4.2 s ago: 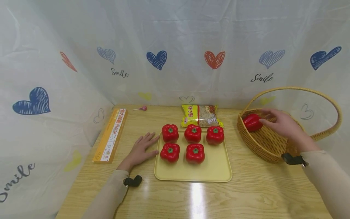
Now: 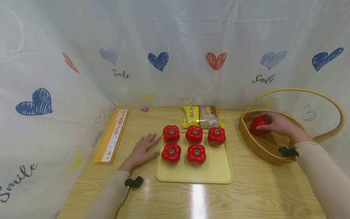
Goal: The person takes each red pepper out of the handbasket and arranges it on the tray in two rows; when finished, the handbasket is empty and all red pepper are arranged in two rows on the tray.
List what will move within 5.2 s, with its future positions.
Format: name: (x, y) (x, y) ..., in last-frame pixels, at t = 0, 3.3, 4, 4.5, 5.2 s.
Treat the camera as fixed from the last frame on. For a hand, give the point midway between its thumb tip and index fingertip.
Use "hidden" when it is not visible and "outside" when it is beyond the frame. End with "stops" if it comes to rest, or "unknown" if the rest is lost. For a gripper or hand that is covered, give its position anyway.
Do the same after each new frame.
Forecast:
red bell pepper: (260, 126) (264, 126) (267, 127) (268, 128) (268, 133)
right hand: (258, 122) (259, 122) (263, 124) (265, 126) (265, 131)

